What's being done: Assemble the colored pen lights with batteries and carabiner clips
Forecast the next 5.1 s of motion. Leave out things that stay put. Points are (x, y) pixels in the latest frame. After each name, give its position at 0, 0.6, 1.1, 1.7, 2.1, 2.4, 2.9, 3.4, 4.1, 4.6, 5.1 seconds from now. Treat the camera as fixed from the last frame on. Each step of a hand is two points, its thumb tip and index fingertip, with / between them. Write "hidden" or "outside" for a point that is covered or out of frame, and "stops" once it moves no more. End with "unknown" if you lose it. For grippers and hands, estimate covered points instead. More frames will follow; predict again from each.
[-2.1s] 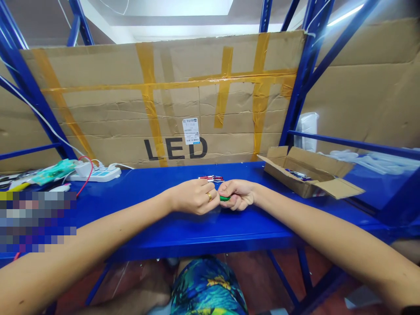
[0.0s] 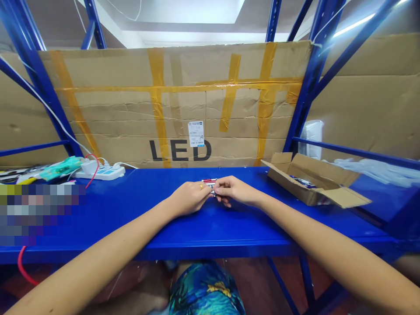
green pen light: (212, 192) (216, 181) (196, 180) (201, 184) (203, 184) (203, 184) (202, 183) (201, 182) (209, 180) (211, 178) (213, 176)
small carabiner clip: hidden (234, 194) (231, 194) (213, 182) (213, 183) (214, 182) (215, 182) (217, 182) hidden hidden hidden
left hand: (210, 194)/(209, 195) (210, 181)/(209, 178) (196, 167)/(197, 166) (213, 184)/(210, 185) (212, 184)/(211, 189) (211, 186)/(210, 179) (211, 190)/(214, 188) (206, 183)/(205, 182) (206, 171)/(204, 176) (181, 156)/(200, 165) (184, 157)/(202, 166)
right hand: (213, 192)/(217, 195) (223, 172)/(223, 175) (230, 198)/(232, 198) (213, 184)/(218, 186) (212, 185)/(220, 186) (215, 185)/(220, 187) (217, 188)/(220, 190) (219, 180)/(221, 185) (215, 183)/(210, 184) (218, 180)/(213, 182) (219, 179)/(214, 181)

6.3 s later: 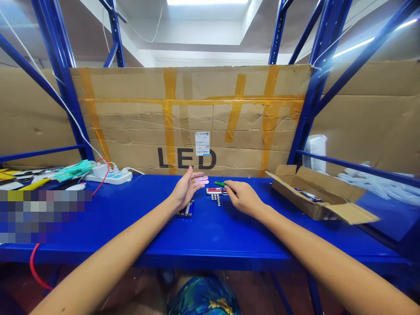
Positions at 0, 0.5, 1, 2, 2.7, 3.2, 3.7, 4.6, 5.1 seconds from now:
left hand: (191, 165)/(206, 174) (191, 165)/(205, 173) (193, 167)/(206, 174) (194, 166)/(206, 174) (195, 166)/(207, 175) (195, 166)/(207, 175) (195, 167)/(207, 175) (197, 166)/(207, 175) (215, 179)/(218, 178)
right hand: (226, 187)/(221, 188) (227, 186)/(223, 190) (226, 187)/(222, 192) (226, 187)/(220, 187) (227, 187)/(220, 184) (227, 187)/(220, 186) (227, 186)/(220, 185) (228, 185)/(221, 182) (223, 177)/(219, 172)

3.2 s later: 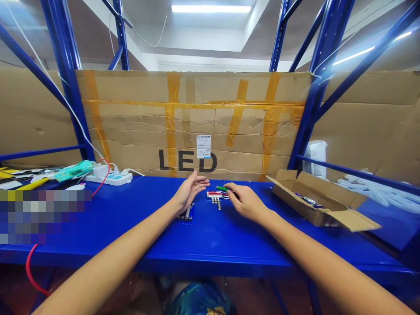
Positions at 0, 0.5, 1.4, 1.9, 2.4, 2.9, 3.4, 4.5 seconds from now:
left hand: (197, 169)/(208, 178) (197, 170)/(208, 178) (198, 169)/(208, 178) (216, 182)/(219, 181) (209, 187)/(211, 187) (210, 189)/(212, 191) (210, 190)/(212, 191) (191, 201)/(194, 203)
right hand: (228, 191)/(221, 189) (228, 190)/(221, 189) (229, 188)/(222, 186) (224, 181)/(220, 176) (227, 186)/(223, 188) (226, 189)/(224, 192) (226, 189)/(224, 194) (198, 218)/(190, 214)

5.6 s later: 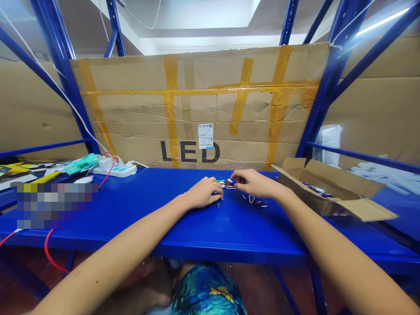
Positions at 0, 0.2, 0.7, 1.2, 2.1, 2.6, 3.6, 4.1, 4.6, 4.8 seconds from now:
blue pen light: (230, 182) (230, 182) (228, 183) (227, 187) stops
left hand: (222, 197)/(222, 200) (223, 198)/(223, 201) (213, 200)/(218, 205) (210, 196)/(211, 199) (215, 192)/(218, 193) (211, 200)/(214, 203) (215, 202)/(219, 206) (218, 205)/(226, 207) (220, 207)/(227, 212) (219, 208)/(222, 210)
right hand: (237, 185)/(231, 184) (237, 185)/(232, 184) (235, 187)/(227, 184) (231, 196)/(229, 192) (232, 196)/(224, 195) (230, 197)/(224, 195) stops

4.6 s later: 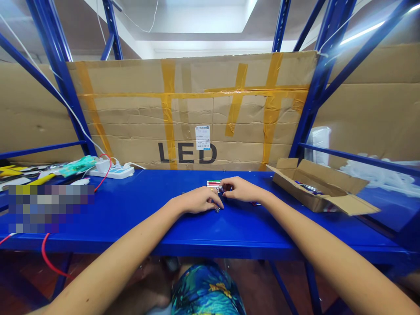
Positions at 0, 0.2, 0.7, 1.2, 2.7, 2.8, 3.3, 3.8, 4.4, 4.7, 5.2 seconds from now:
blue pen light: (222, 190) (222, 190) (221, 191) (222, 189) (218, 182) (218, 184) (217, 186) (218, 186) (220, 188) (221, 188) (214, 175)
left hand: (217, 206)/(224, 211) (216, 207)/(219, 209) (217, 189)/(219, 190) (219, 211)/(213, 211) (213, 185)/(214, 188) (214, 186)/(214, 189) (215, 188)/(216, 191) (214, 187)/(215, 190) (217, 190)/(218, 194) (217, 190)/(220, 192) (206, 173)/(204, 177)
right hand: (225, 195)/(220, 193) (225, 195)/(221, 193) (223, 197)/(222, 196) (227, 195)/(224, 194) (221, 184)/(216, 185) (221, 185)/(216, 187) (218, 189)/(218, 188) (218, 188)/(220, 189) (220, 192)/(225, 191) (223, 192)/(226, 191) (237, 189)/(243, 190)

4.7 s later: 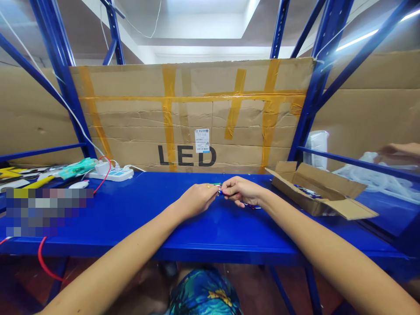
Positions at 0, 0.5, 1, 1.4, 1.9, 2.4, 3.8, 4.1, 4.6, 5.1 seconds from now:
blue pen light: (220, 192) (213, 178) (197, 174) (198, 176) (208, 183) (209, 186) (210, 185) (211, 187) (213, 186) (212, 182)
small carabiner clip: hidden (240, 199) (232, 195) (225, 179) (220, 181) (219, 185) (217, 183) (217, 185) (216, 185) (220, 182)
left hand: (216, 194)/(219, 196) (205, 176)/(203, 180) (193, 166)/(191, 167) (209, 175)/(208, 172) (215, 182)/(215, 183) (215, 186)/(216, 187) (212, 186)/(214, 186) (214, 187)/(215, 189) (212, 188)/(214, 181) (214, 183)/(213, 183)
right hand: (222, 195)/(225, 194) (236, 192)/(242, 193) (234, 199)/(234, 199) (225, 181)/(225, 181) (220, 179)/(223, 182) (219, 183)/(225, 184) (216, 180)/(222, 184) (218, 185)/(220, 188) (218, 186)/(218, 189) (222, 186)/(216, 181)

